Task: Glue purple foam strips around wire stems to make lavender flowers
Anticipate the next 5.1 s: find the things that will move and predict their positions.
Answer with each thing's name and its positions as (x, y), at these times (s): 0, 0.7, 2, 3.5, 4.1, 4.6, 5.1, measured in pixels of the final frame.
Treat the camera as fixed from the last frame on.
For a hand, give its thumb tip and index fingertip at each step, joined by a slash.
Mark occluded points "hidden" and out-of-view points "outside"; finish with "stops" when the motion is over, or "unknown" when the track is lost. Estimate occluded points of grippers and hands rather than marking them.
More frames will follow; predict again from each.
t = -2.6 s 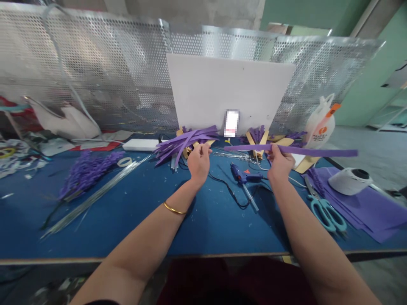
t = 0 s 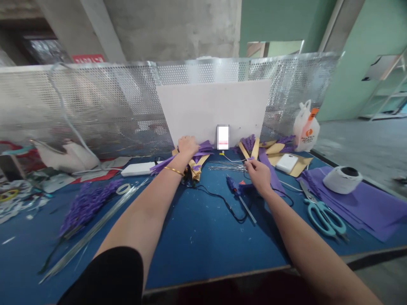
wide purple foam strip: (270, 170) (268, 173) (219, 226) (224, 241) (218, 246) (214, 248) (211, 243)
blue hot glue gun: (235, 186) (235, 186) (235, 186) (235, 186) (235, 186) (235, 186) (233, 171)
left hand: (205, 146)/(197, 144) (234, 199)/(237, 201) (219, 184)/(221, 183) (238, 202)/(239, 206) (228, 187)/(225, 192) (216, 183)/(216, 183) (213, 181)/(212, 179)
right hand: (247, 163)/(246, 166) (274, 172)/(276, 172) (221, 180)/(219, 189) (237, 167)/(237, 169) (225, 178)/(226, 179) (251, 183)/(243, 175) (239, 178)/(237, 173)

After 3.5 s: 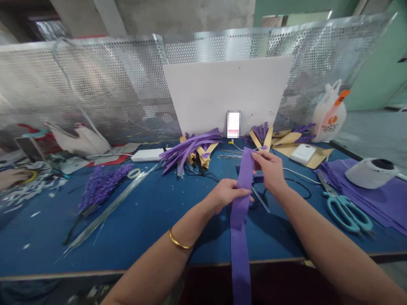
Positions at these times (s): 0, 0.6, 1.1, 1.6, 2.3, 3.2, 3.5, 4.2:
wide purple foam strip: (238, 229) (232, 234) (227, 235) (224, 230) (220, 222) stops
blue hot glue gun: (256, 179) (256, 179) (256, 179) (247, 158) (232, 167) stops
left hand: (252, 191)/(253, 194) (241, 174)/(238, 180) (228, 170)/(227, 170) (225, 168)/(223, 166) (219, 162)/(219, 162) stops
right hand: (252, 154)/(251, 157) (238, 165)/(238, 166) (264, 172)/(255, 164) (252, 166)/(249, 161) (233, 171)/(237, 173) (233, 172)/(241, 175) stops

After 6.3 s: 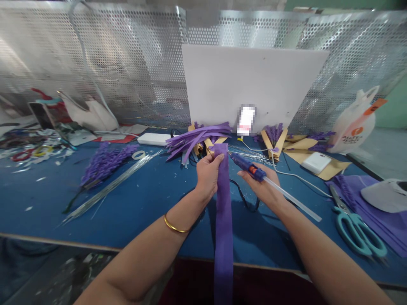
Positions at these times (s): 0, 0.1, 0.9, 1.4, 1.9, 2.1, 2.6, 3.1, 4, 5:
wide purple foam strip: (224, 222) (224, 222) (224, 221) (224, 221) (225, 223) (226, 224) (235, 221) (289, 181) (279, 183) (282, 182)
left hand: (226, 155)/(226, 155) (226, 155)/(225, 154) (223, 153)/(223, 153) (222, 153)/(221, 153) (225, 154)/(223, 154) (227, 155)/(225, 156) (224, 155)/(223, 158) (224, 160)/(220, 160) (234, 170)/(233, 168) (240, 166)/(239, 166)
right hand: (238, 173)/(251, 179) (238, 173)/(251, 179) (236, 174)/(249, 181) (236, 176)/(251, 182) (244, 170)/(253, 170) (251, 172)/(254, 170) (230, 181)/(229, 183) (264, 167)/(256, 169) (240, 176)/(241, 169) (244, 168)/(247, 169)

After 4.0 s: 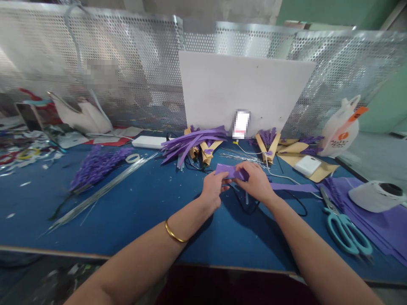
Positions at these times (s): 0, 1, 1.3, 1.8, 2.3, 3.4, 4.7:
left hand: (229, 174)/(228, 171) (235, 169)/(234, 169) (236, 170)/(236, 170) (232, 167)/(230, 167) (231, 165)/(229, 166) (236, 169)/(234, 170) (228, 164)/(229, 166)
right hand: (236, 179)/(237, 172) (239, 171)/(242, 172) stops

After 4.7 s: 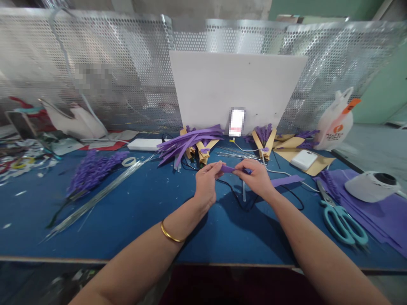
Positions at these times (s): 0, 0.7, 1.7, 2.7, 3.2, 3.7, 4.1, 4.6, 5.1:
left hand: (223, 162)/(224, 164) (229, 164)/(229, 162) (223, 160)/(222, 163) (218, 156)/(222, 162) (224, 161)/(224, 165) (215, 157)/(216, 162) (233, 168)/(230, 168) (211, 155)/(217, 159) (225, 163)/(224, 166)

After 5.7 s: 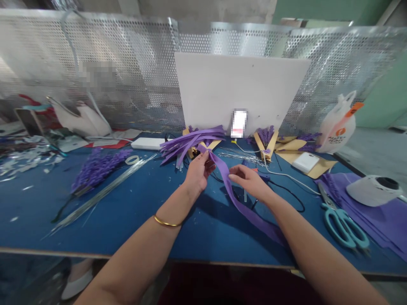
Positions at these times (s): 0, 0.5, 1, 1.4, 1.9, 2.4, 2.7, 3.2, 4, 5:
wide purple foam strip: (245, 211) (226, 223) (221, 227) (227, 224) (225, 224) (224, 224) (224, 225) (223, 224) stops
blue hot glue gun: (252, 172) (252, 172) (247, 170) (247, 156) (238, 173) (236, 174) stops
left hand: (209, 151)/(210, 154) (211, 153)/(210, 156) (217, 159)/(218, 161) (217, 159)/(219, 160) (214, 158)/(216, 157) (215, 158)/(217, 157) (215, 157)/(217, 158) (214, 157)/(216, 157) (213, 156)/(216, 157) (211, 155)/(214, 157)
right hand: (228, 178)/(229, 177) (225, 191)/(229, 195) (259, 179)/(254, 172) (243, 167)/(244, 165) (230, 180)/(235, 178) (227, 182)/(237, 182) (228, 181)/(240, 182) stops

